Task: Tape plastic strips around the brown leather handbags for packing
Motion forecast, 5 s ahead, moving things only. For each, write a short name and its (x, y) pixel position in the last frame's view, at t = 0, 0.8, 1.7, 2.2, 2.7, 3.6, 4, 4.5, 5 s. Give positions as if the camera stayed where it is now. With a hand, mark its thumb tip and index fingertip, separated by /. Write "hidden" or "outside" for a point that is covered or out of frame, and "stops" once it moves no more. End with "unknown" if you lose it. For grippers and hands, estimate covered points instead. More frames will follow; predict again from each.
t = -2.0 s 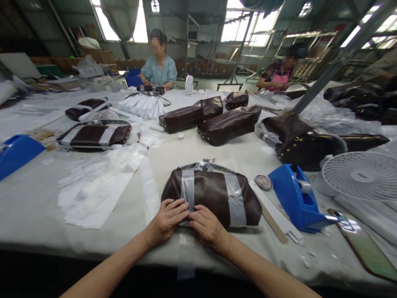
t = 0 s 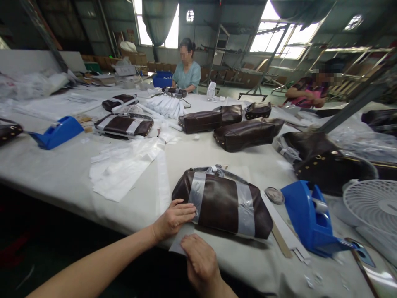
brown leather handbag with plastic strips: (220, 204) (223, 203) (225, 203) (221, 206) (212, 208) (210, 208) (211, 208) (217, 204) (218, 208)
piece of clear tape: (180, 241) (195, 214) hidden hidden hidden hidden hidden hidden hidden
left hand: (185, 217)/(196, 217) (191, 209)/(193, 197) (205, 222)/(203, 205) (207, 230)/(204, 207) (205, 234)/(203, 210) (200, 231)/(202, 211) (204, 231)/(203, 209) (204, 227)/(203, 206) (204, 223)/(203, 205)
right hand: (193, 248)/(180, 246) (198, 198)/(198, 203) (200, 193)/(202, 199) (219, 194)/(215, 195) (352, 237)/(345, 244) (366, 271)/(357, 274) (364, 285)/(358, 290) (234, 207)/(234, 215) (201, 190)/(202, 193)

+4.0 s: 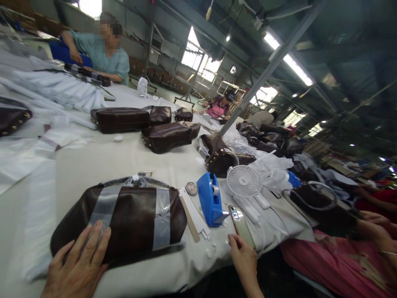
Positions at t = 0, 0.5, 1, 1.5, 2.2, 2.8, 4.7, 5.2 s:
brown leather handbag with plastic strips: (124, 220) (120, 215) (119, 218) (119, 218) (122, 215) (115, 209) hidden outside
left hand: (112, 253)/(111, 227) (115, 247)/(113, 222) (114, 243)/(112, 221) (107, 242)/(114, 224) (105, 243)/(116, 225) (77, 266)/(90, 257) unknown
right hand: (229, 232)/(228, 235) (129, 220)/(131, 229) (106, 204)/(108, 207) (105, 203)/(109, 203) (117, 175)/(125, 174) (97, 241)/(104, 213) unknown

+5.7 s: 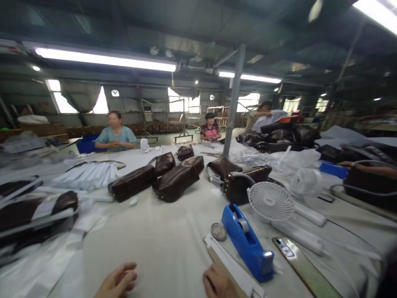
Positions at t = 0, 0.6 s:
left hand: (136, 265)/(136, 264) outside

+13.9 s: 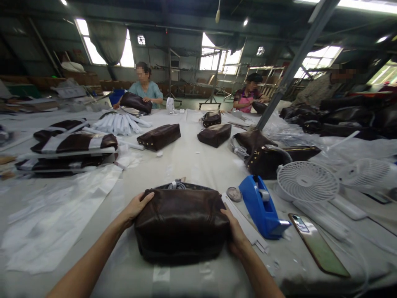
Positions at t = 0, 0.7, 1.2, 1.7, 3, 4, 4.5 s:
left hand: (153, 191)/(153, 193) (168, 239)/(173, 230) (164, 239)/(173, 237) (140, 245)/(151, 241) (165, 236)/(188, 233) (165, 239)/(187, 233) (170, 256)/(186, 227)

